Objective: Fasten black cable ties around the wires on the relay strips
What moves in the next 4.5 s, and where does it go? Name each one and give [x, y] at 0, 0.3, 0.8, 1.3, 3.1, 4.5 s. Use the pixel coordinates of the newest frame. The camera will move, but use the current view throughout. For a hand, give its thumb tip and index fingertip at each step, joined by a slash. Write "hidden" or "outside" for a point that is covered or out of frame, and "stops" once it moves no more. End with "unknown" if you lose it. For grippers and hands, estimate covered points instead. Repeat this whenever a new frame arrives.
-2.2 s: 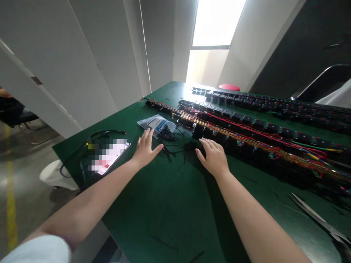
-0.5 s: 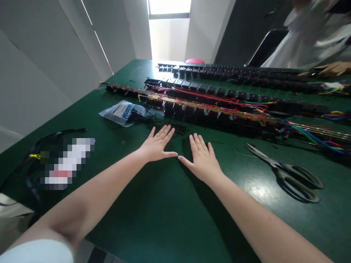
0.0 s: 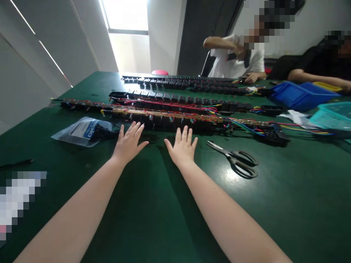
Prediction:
gray-handled scissors: [233, 158] [233, 158] [238, 155] [272, 165] [264, 145] [264, 145]
left hand: [147, 140]/[144, 125] [164, 148]/[167, 133] [179, 169]/[182, 153] [185, 164]/[190, 151] [185, 160]/[190, 156] [179, 153]/[185, 155]
right hand: [166, 139]/[179, 128] [174, 140]/[179, 133] [214, 150]/[218, 141] [263, 165]/[265, 161] [162, 139]/[164, 129] unknown

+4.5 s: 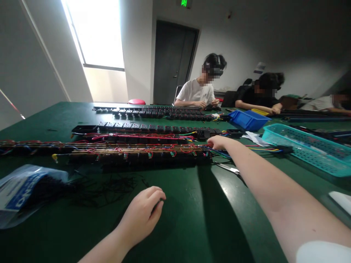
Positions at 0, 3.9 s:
left hand: [159, 201]/[166, 201] [96, 239]/[102, 225]

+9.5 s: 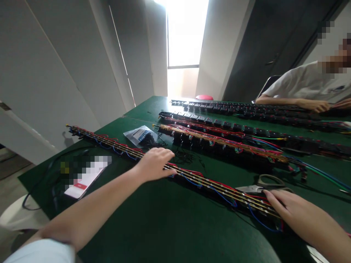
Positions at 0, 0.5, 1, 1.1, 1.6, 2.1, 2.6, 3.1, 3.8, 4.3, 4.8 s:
long black relay strip with brass rods and wires: [184, 175] [174, 174] [167, 169] [165, 169] [170, 173] [175, 178] [179, 180] [176, 179] stops
left hand: [175, 169]/[173, 154] [171, 182]/[166, 164] [160, 176]/[156, 161] [158, 176]/[155, 161] [176, 192]/[177, 166] [193, 196]/[187, 177] [184, 153]/[182, 155] [183, 156]/[186, 157] [180, 164]/[182, 148] [181, 162]/[187, 158] [185, 159]/[191, 155]

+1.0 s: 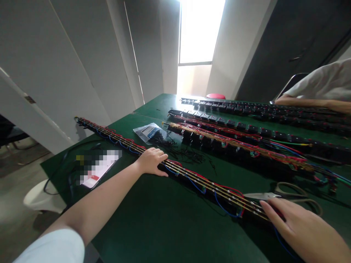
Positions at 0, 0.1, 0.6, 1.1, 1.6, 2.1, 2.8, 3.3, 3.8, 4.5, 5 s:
long black relay strip with brass rods and wires: [175, 168] [173, 168] [178, 172] [183, 178] [188, 181] [184, 180] [181, 178] [180, 178] [183, 178] stops
loose pile of black cable ties: [189, 156] [189, 156] [189, 156] [189, 156] [189, 156] [197, 161] [195, 162] [199, 161] [203, 161] [209, 167] [205, 162]
left hand: [167, 175]/[164, 160] [165, 174]/[163, 159] [184, 193]/[186, 166] [202, 198]/[196, 179] [193, 154]/[192, 155] [192, 157]/[195, 158] [189, 165]/[191, 148] [190, 162]/[196, 159] [194, 160]/[200, 156] [209, 170]/[209, 171] [206, 167]/[208, 159]
right hand: [258, 203]/[260, 204] [254, 202]/[257, 205] [252, 199]/[257, 205] [256, 202]/[258, 208] [254, 204]/[264, 217] [258, 203]/[258, 208] [256, 203]/[248, 195] [255, 201]/[253, 197] stops

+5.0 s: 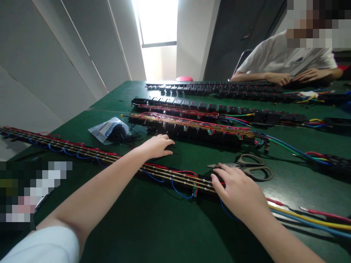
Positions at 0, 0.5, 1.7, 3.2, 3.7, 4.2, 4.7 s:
left hand: [172, 152]/[175, 143] [144, 155]/[150, 142] [121, 146]/[136, 130] [135, 140]/[136, 141] [135, 140]/[135, 142] [131, 138]/[133, 139] [131, 143]/[133, 144]

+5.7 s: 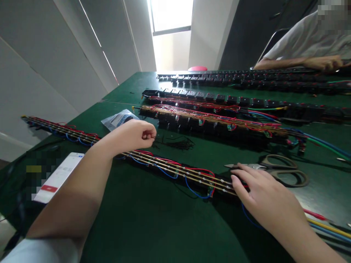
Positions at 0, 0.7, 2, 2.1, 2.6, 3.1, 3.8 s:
long black relay strip with brass rods and wires: [160, 165] [163, 169] [172, 171] stops
black cable tie: [154, 140] [232, 241] [228, 236] stops
left hand: [151, 143]/[151, 144] [221, 235]/[220, 237] [261, 218]/[250, 211] [261, 217]/[251, 210] [257, 213]/[248, 212] [254, 209]/[248, 210] [253, 209]/[246, 210]
right hand: [233, 176]/[231, 171] [251, 190]/[244, 186] [263, 213]/[264, 216] [270, 214]/[272, 215] [292, 214]/[292, 214] [291, 213]/[290, 207] [325, 220]/[319, 223]

